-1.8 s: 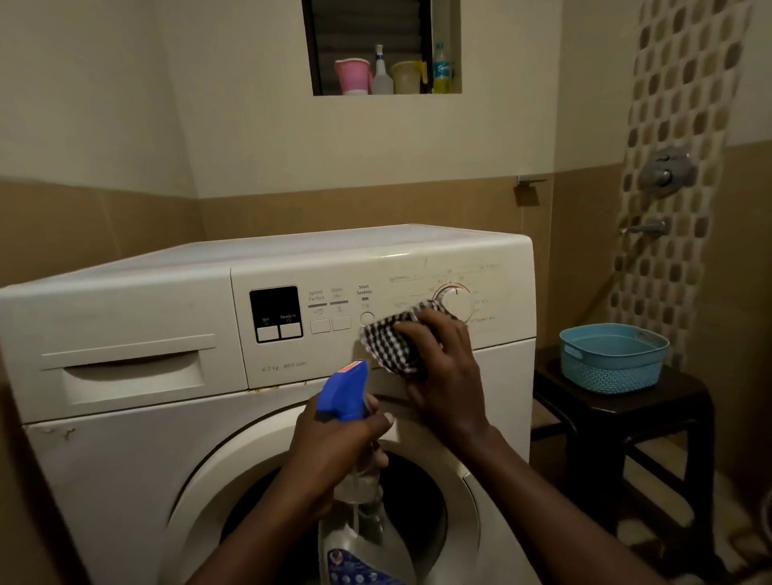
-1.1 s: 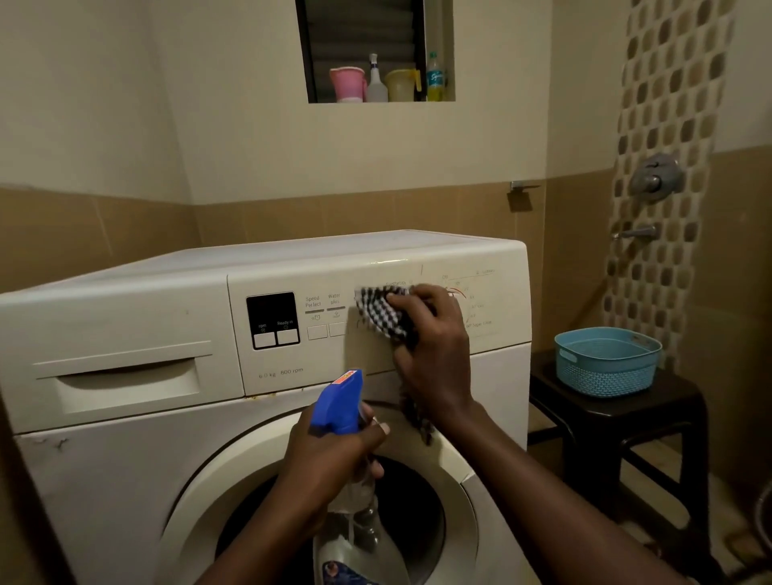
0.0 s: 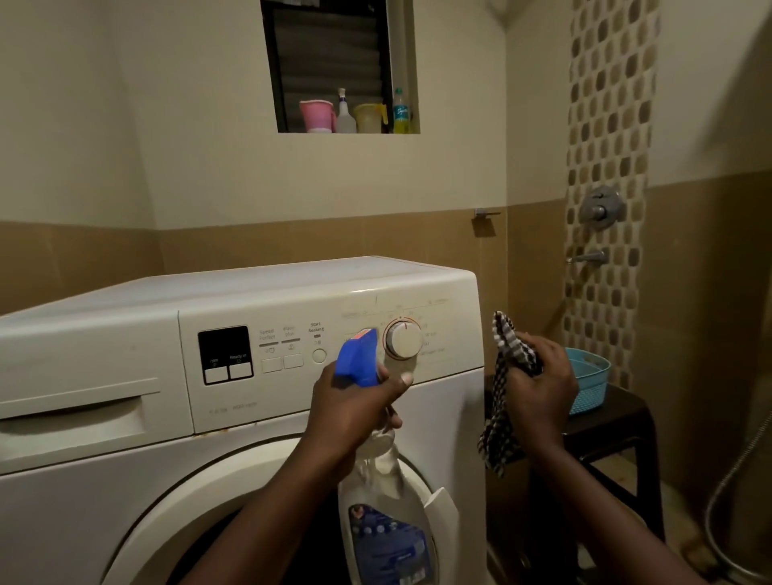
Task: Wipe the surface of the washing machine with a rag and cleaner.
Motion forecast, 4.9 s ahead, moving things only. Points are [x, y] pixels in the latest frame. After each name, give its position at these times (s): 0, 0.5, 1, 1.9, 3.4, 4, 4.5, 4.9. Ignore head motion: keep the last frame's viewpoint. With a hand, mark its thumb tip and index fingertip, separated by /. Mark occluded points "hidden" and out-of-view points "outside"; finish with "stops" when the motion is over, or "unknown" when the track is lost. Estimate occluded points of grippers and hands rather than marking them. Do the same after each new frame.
clear spray bottle with blue nozzle: [378, 470] [420, 469] [387, 509] [342, 509] [312, 525] [294, 524] [311, 509] [371, 486]
black and white checkered rag: [505, 376] [521, 385] [493, 355] [459, 356] [446, 356] [333, 335] [412, 394] [494, 375]
left hand: [408, 377]/[390, 378] [465, 386]/[438, 380] [437, 426]/[411, 426] [389, 432]/[366, 428] [359, 444]/[342, 436] [332, 441]/[321, 430] [338, 427]/[329, 418] [397, 411]/[386, 402]
right hand: [517, 365]/[518, 335] [531, 370]/[530, 341] [498, 329]/[510, 312] [465, 358]/[466, 332] [449, 374]/[456, 347] [347, 357]/[335, 311] [425, 416]/[413, 370] [506, 357]/[508, 325]

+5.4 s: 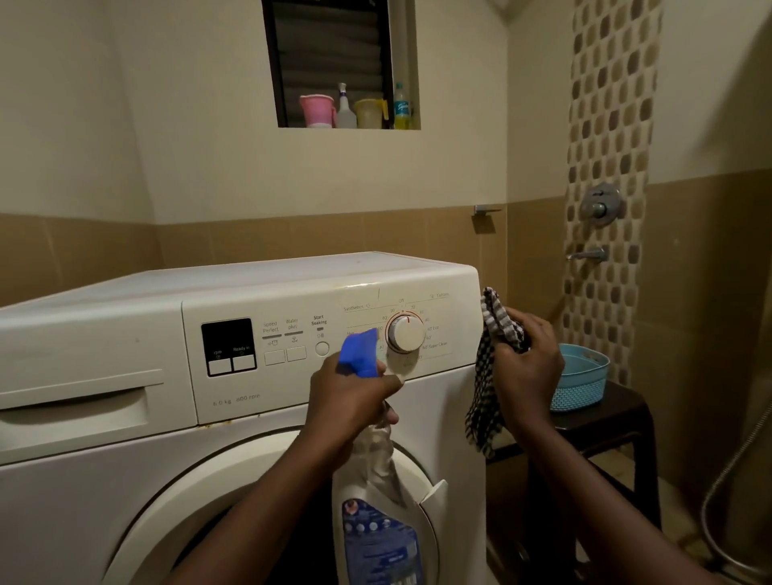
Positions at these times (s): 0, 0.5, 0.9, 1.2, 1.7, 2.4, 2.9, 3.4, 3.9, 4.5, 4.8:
clear spray bottle with blue nozzle: [373, 461] [375, 476] [372, 459] [323, 477] [305, 500] [300, 510] [311, 520] [312, 518] [302, 527] [294, 520] [313, 519]
black and white checkered rag: [490, 359] [475, 348] [455, 335] [389, 304] [376, 379] [407, 338] [403, 359] [380, 346] [398, 385] [403, 347] [384, 345]
left hand: [398, 379]/[382, 374] [410, 401]/[397, 393] [396, 372]/[380, 368] [354, 395]/[342, 389] [340, 419]/[326, 414] [338, 428]/[325, 421] [350, 438]/[336, 430] [352, 436]/[337, 428] [344, 445]/[329, 435] [332, 436]/[320, 428] [351, 431]/[338, 423]
right hand: [501, 339]/[503, 306] [488, 320]/[489, 290] [458, 306]/[460, 281] [368, 330]/[366, 282] [375, 416]/[370, 368] [393, 344]/[394, 311] [401, 365]/[409, 324] [368, 364]/[363, 344] [422, 338]/[435, 330] [399, 351]/[414, 314] [381, 364]/[370, 334]

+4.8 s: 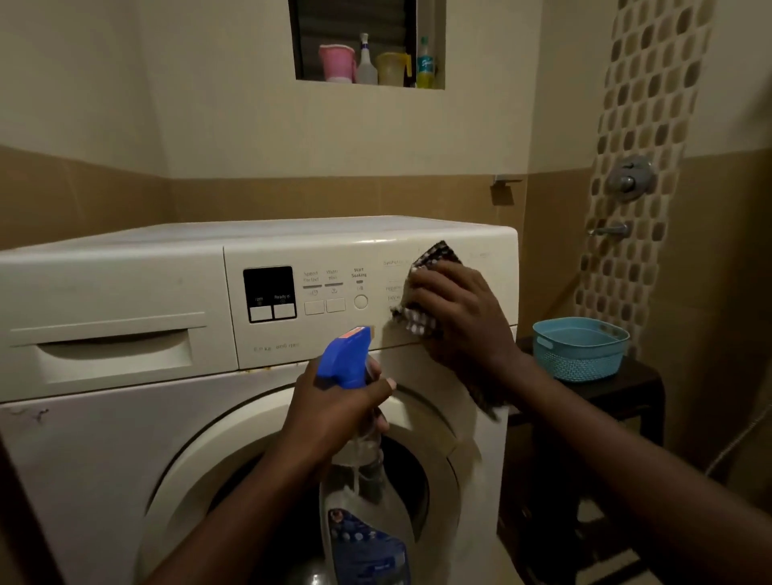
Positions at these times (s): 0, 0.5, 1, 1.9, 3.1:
clear spray bottle with blue nozzle: [357, 461] [376, 463] [476, 419] [625, 233] [576, 275]
black and white checkered rag: [422, 302] [499, 332] [531, 281] outside [597, 285]
left hand: [393, 381]/[380, 374] [411, 393]/[398, 385] [507, 358]/[493, 353] [637, 186]/[610, 195] [590, 265]/[583, 261]
right hand: [419, 321]/[409, 291] [505, 324]/[515, 273] [537, 254]/[521, 224] outside/[767, 169] [602, 280]/[600, 277]

